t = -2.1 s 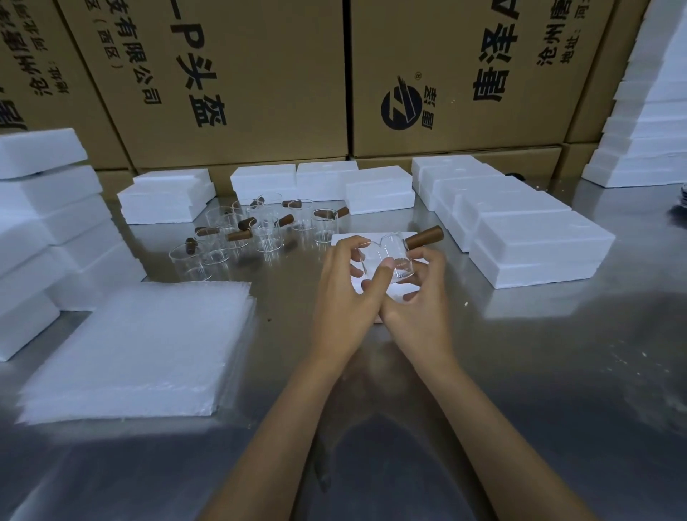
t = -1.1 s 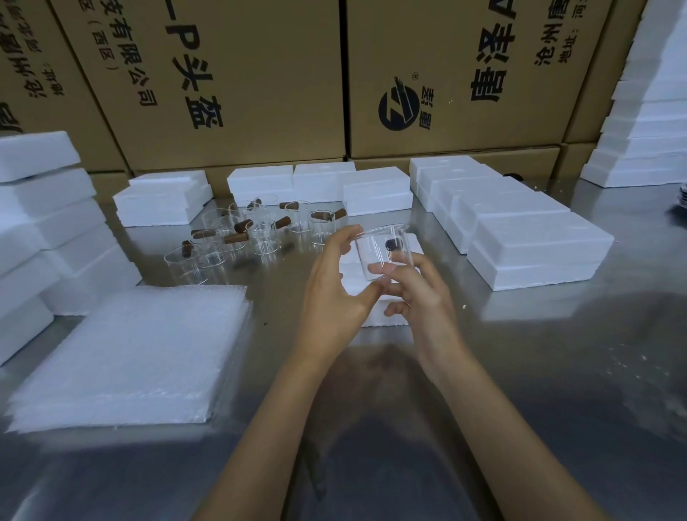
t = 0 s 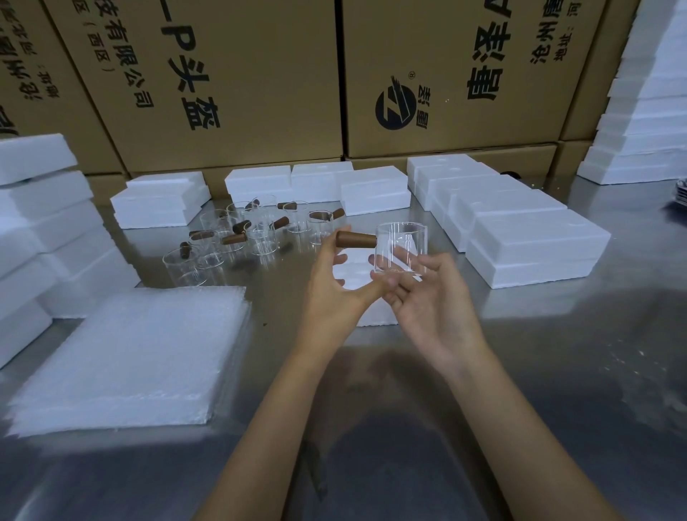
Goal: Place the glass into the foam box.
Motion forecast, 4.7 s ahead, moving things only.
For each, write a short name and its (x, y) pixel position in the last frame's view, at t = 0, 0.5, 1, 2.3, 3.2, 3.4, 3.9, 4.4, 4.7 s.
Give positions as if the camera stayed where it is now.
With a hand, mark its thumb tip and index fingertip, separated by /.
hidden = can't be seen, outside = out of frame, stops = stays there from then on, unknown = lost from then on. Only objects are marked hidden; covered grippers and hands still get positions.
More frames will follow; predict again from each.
glass cup with wooden handle: (400, 248) (383, 253) (385, 254) (373, 259) (376, 263) (372, 261) (388, 245) (382, 250) (380, 251)
bubble wrap pouch: (136, 350) (136, 350) (136, 350) (136, 350) (136, 350) (136, 350) (136, 350) (136, 350) (123, 354)
left hand: (390, 273)/(358, 230) (386, 275)/(365, 228) (400, 282)/(365, 231) (371, 284)/(360, 235) (398, 286)/(362, 245) (388, 287)/(358, 243) (298, 305)/(292, 261) (251, 300)/(214, 281) (231, 292)/(216, 287)
right hand: (413, 260)/(388, 252) (395, 258)/(394, 242) (394, 261)/(384, 261) (409, 260)/(406, 256) (416, 253)/(402, 272) (408, 258)/(396, 275) (405, 268)/(392, 278) (402, 271)/(391, 281) (400, 272)/(390, 281)

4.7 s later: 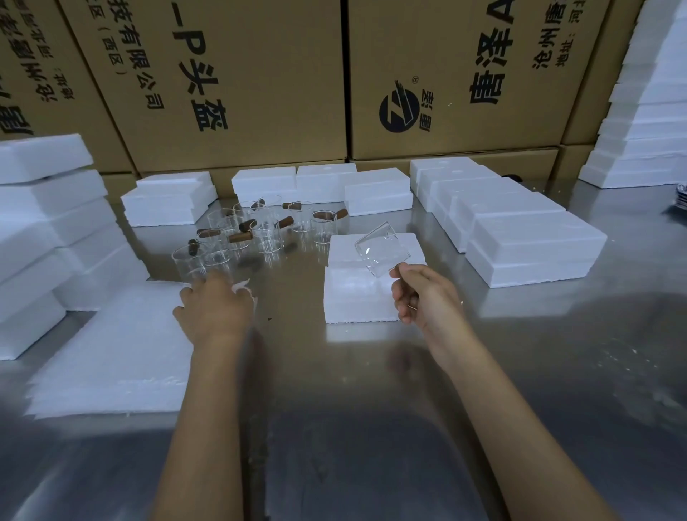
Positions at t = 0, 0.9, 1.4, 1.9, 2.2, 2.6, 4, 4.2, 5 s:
glass cup with wooden handle: (381, 249) (351, 251) (330, 255) (362, 237) (344, 262) (352, 258) (372, 241) (362, 245) (291, 235)
bubble wrap pouch: (137, 342) (296, 317) (307, 305) (332, 298) (317, 295) (338, 294) (415, 283) (410, 289) (346, 220)
left hand: (237, 287)/(223, 283) (314, 267)/(299, 271) (324, 255)/(326, 257) (329, 262)/(330, 273) (298, 239)/(303, 255) (346, 238)/(336, 265) (353, 256)/(354, 234) (354, 273)/(346, 220) (310, 222)/(297, 214)
right hand: (400, 269)/(390, 278) (376, 273)/(363, 283) (353, 278)/(340, 281) (382, 262)/(370, 266) (372, 280)/(367, 281) (373, 283)/(372, 288) (402, 315)/(401, 305) (382, 303)/(381, 299) (451, 227)/(423, 240)

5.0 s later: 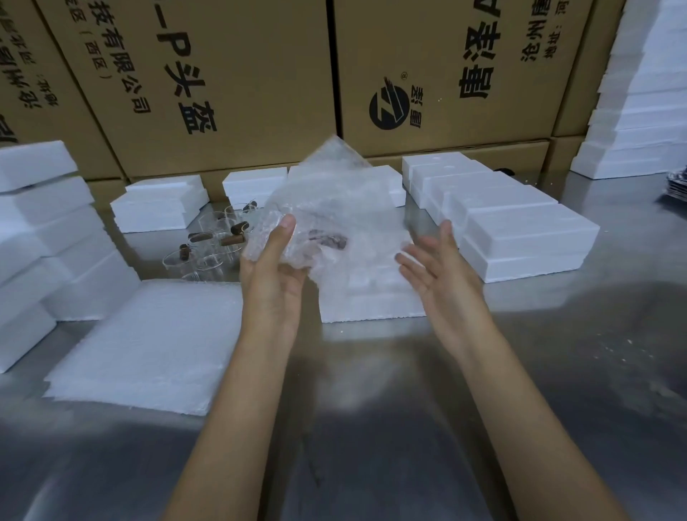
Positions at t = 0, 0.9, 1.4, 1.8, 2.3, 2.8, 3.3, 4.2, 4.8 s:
glass cup with wooden handle: (281, 236) (379, 301) (378, 318) (375, 323) (374, 320) (364, 322) (379, 322) (374, 321) (373, 310)
bubble wrap pouch: (333, 220) (383, 275) (381, 290) (377, 300) (382, 310) (366, 320) (379, 319) (374, 318) (378, 308)
left hand: (300, 223)/(287, 215) (393, 315)/(375, 276) (396, 298)/(383, 272) (378, 287)/(359, 253) (357, 303)/(376, 300) (343, 290)/(352, 294) (355, 318)/(377, 318) (366, 290)/(369, 291) (385, 328)/(365, 293)
right hand: (442, 223)/(415, 237) (396, 261)/(398, 266) (396, 281)/(398, 294) (397, 250)/(400, 301) (405, 265)/(391, 278) (375, 294)/(378, 322) (395, 276)/(384, 316) (390, 266)/(375, 302) (429, 269)/(437, 297)

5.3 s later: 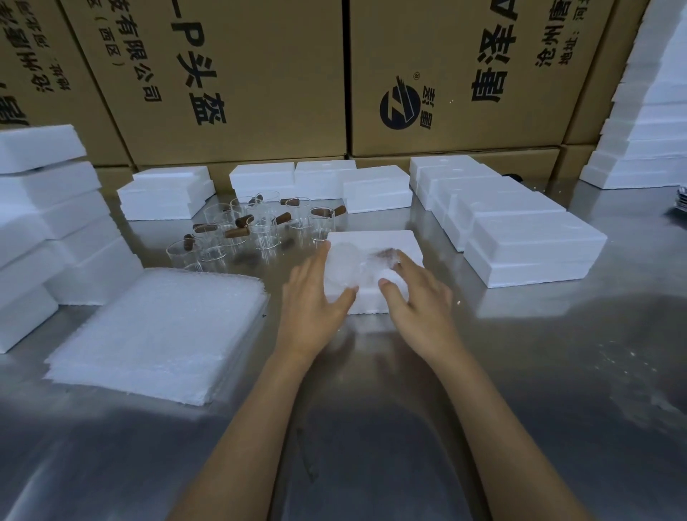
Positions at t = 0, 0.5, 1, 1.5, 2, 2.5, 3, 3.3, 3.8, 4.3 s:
glass cup with wooden handle: (349, 266) (352, 269) (361, 276) (361, 276) (361, 276) hidden hidden hidden hidden hidden
bubble wrap pouch: (360, 265) (361, 268) (371, 275) (371, 275) (371, 275) hidden hidden hidden hidden hidden
white foam box lid: (374, 240) (374, 240) (374, 240) (371, 241) (385, 227) (384, 263) (381, 267) (382, 267) (381, 267) (378, 263)
left hand: (352, 284)/(327, 242) (347, 282)/(335, 251) (319, 257)/(310, 245) (315, 247)/(332, 238) (280, 232)/(302, 222) (325, 260)/(325, 240) (329, 265)/(329, 246) (330, 264)/(334, 246) (322, 260)/(333, 241) (336, 254)/(328, 235)
right hand: (386, 278)/(395, 251) (379, 288)/(388, 253) (443, 255)/(426, 255) (437, 244)/(417, 245) (466, 236)/(448, 237) (452, 253)/(443, 256) (443, 258)/(440, 258) (439, 258)/(433, 259) (443, 258)/(436, 272) (439, 256)/(423, 264)

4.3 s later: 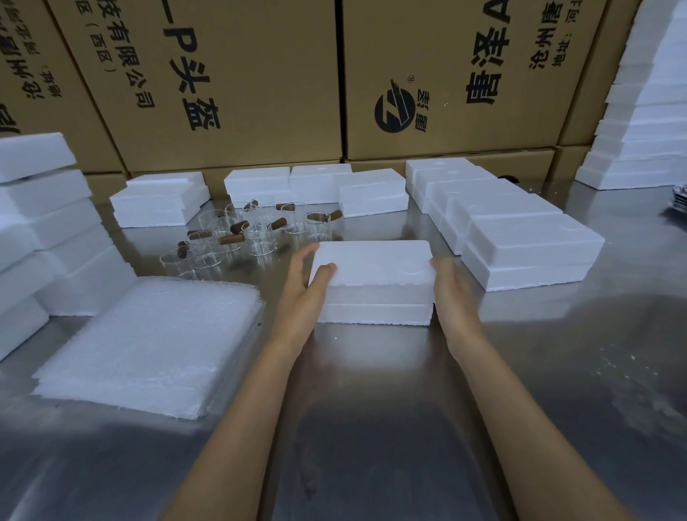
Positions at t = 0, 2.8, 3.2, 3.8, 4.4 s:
white foam box base: (375, 312) hidden (48, 395) stops
white foam box lid: (375, 270) hidden (30, 363) stops
left hand: (332, 260)/(323, 241) (199, 276)/(204, 279) (241, 256)/(249, 264) (362, 267)/(356, 257) (356, 210)/(329, 203)

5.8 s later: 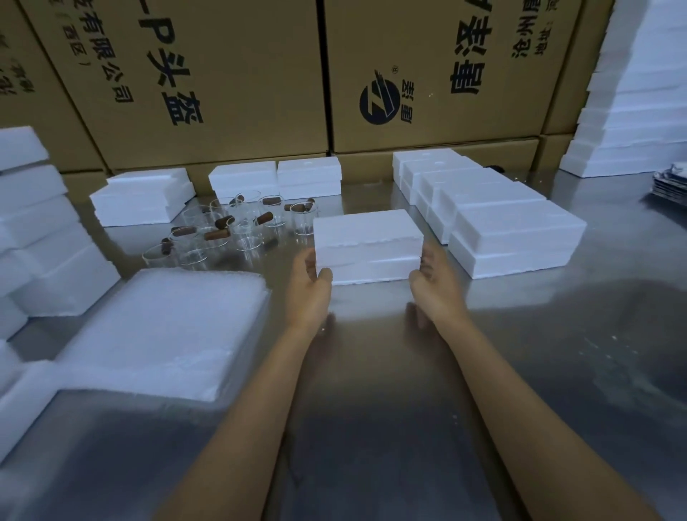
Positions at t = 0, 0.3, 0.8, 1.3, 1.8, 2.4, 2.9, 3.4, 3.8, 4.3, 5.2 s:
white foam box base: (369, 269) (374, 292) (375, 287) (370, 288) (369, 294) (376, 292) (358, 284) stops
glass cup with wooden handle: (248, 234) (248, 234) (248, 234) (248, 234) (248, 234) (256, 228) (321, 228) (355, 247) (348, 246) (353, 243) (370, 234)
left hand: (326, 272)/(321, 251) (309, 257)/(322, 260) (316, 251)/(316, 243) (317, 259)/(330, 252) (290, 255)/(286, 244) (267, 238)/(261, 229) (318, 216)/(314, 214) (333, 237)/(331, 230) (341, 240)/(337, 230) (327, 230)/(343, 224) (343, 267)/(333, 236)
right hand: (419, 275)/(408, 247) (441, 252)/(422, 263) (434, 234)/(403, 244) (414, 251)/(407, 256) (416, 264)/(411, 255) (412, 268)/(418, 253) (394, 239)/(420, 218) (339, 267)/(371, 243) (323, 277)/(364, 240) (351, 251)/(358, 243) (376, 242)/(370, 240)

